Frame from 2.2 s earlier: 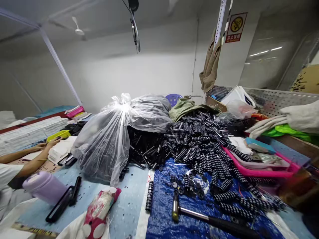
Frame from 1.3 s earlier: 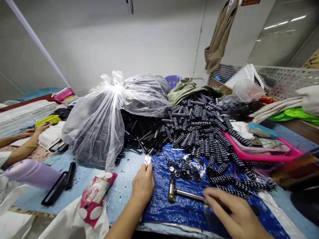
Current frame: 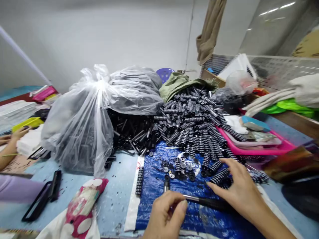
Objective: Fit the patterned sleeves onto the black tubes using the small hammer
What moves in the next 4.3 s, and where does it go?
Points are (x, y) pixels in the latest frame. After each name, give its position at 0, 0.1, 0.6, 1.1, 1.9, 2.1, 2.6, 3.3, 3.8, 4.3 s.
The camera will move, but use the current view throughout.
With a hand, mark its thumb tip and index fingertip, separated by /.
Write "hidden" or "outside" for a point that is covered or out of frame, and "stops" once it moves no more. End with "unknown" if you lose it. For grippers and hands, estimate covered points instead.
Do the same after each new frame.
black-and-white patterned roller: (219, 175) (210, 182) (163, 202) (176, 209) (176, 213) (169, 209) (149, 182) (150, 179) stops
black-and-white patterned roller: (224, 189) (224, 189) (224, 189) (224, 189) (224, 189) (224, 189) (224, 189) (224, 189) (203, 199) (197, 216)
small black end cap: hidden hidden (189, 166) (182, 186) (179, 193) (168, 186) hidden hidden hidden hidden
small black end cap: hidden hidden hidden hidden hidden hidden hidden hidden (259, 203) (231, 193)
left hand: (184, 198)/(187, 200) (182, 189)/(185, 189) (164, 182)/(166, 182) (180, 191)/(183, 195) (176, 192)/(176, 190) (167, 188)/(168, 182) (134, 203)/(137, 196) (214, 204)/(214, 201) (212, 199)/(211, 191) (205, 195)/(208, 198)
right hand: (209, 178)/(219, 159) (202, 190)/(209, 167) (191, 166)/(190, 165) (185, 185)/(179, 181) (180, 196)/(175, 187) (172, 232)/(170, 187) (149, 197)/(143, 168) (245, 190)/(233, 185) (265, 201)/(259, 188) (237, 195)/(227, 188)

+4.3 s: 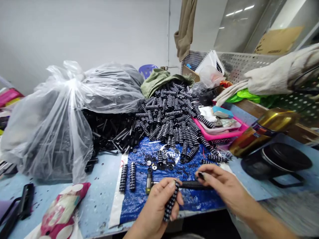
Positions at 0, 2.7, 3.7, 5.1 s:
black-and-white patterned roller: (171, 201) (137, 179) stops
black-and-white patterned roller: (212, 159) (218, 156) (143, 208) (130, 217)
right hand: (204, 176)/(198, 173) (224, 163)/(219, 156) (175, 171)/(169, 168) (149, 166)/(147, 170)

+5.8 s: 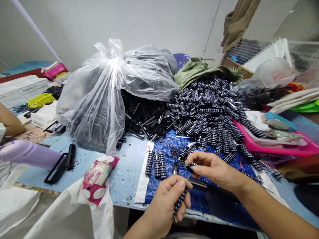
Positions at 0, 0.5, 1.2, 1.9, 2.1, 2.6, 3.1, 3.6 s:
black-and-white patterned roller: (179, 201) (192, 209) (194, 206) (200, 207) (200, 206) (200, 206) (204, 204) (203, 202)
small black end cap: (190, 168) (205, 179) (204, 181) (206, 187) (208, 187) (208, 188) (210, 192) (205, 192)
left hand: (185, 178)/(190, 187) (198, 187)/(202, 196) (198, 189)/(197, 193) (205, 195)/(200, 200) (205, 195)/(200, 200) (201, 194)/(198, 199) (207, 197)/(201, 202) (202, 193)/(199, 197)
right hand: (192, 169)/(187, 165) (208, 183)/(200, 176) (206, 185)/(197, 177) (207, 194)/(197, 186) (208, 194)/(198, 186) (210, 198)/(200, 183) (213, 204)/(203, 189) (206, 202)/(198, 189)

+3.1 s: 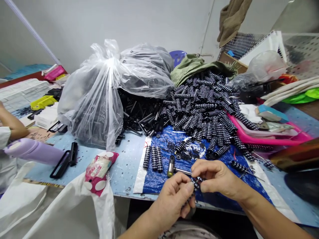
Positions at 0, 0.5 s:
right hand: (200, 189)/(193, 177) (194, 187)/(188, 178)

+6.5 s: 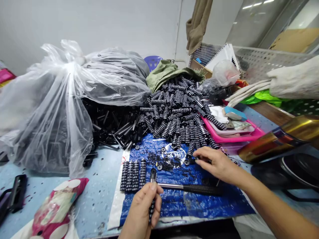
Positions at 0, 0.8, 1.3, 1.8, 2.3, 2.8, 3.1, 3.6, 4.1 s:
black-and-white patterned roller: (152, 207) (152, 215) (132, 217) (151, 214) (167, 204) (170, 207) (169, 214) (160, 217) (158, 212)
small black end cap: hidden hidden hidden (161, 181) (171, 195) (176, 197) hidden hidden hidden
left hand: (157, 182)/(162, 192) (157, 187)/(163, 199) (134, 190)/(143, 201) (155, 192)/(165, 195) (165, 203)/(170, 219) (168, 207)/(172, 227) (165, 204)/(166, 225) (154, 195)/(164, 188) (163, 189)/(165, 190)
right hand: (197, 156)/(193, 153) (152, 154)/(148, 153) (134, 152)/(133, 153) (160, 183)/(157, 179) (171, 208)/(164, 197) (174, 211)/(166, 199) (174, 231)/(163, 208) (172, 229)/(159, 185) (209, 181)/(198, 177)

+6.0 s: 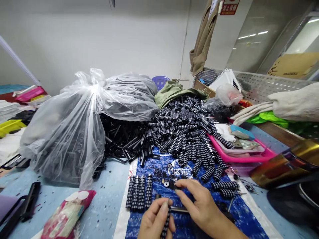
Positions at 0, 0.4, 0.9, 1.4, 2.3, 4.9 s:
black-and-white patterned roller: (165, 224) (181, 238) (176, 234) (172, 230) (170, 227) (199, 198)
small black end cap: (173, 186) (184, 202) (183, 206) (174, 210) (175, 196) hidden
left hand: (168, 202)/(172, 204) (187, 210)/(190, 219) unknown
right hand: (179, 191)/(176, 186) (190, 200)/(179, 196) (188, 205)/(179, 204) (180, 212)/(171, 200) (177, 193)/(170, 191) (205, 226)/(189, 176)

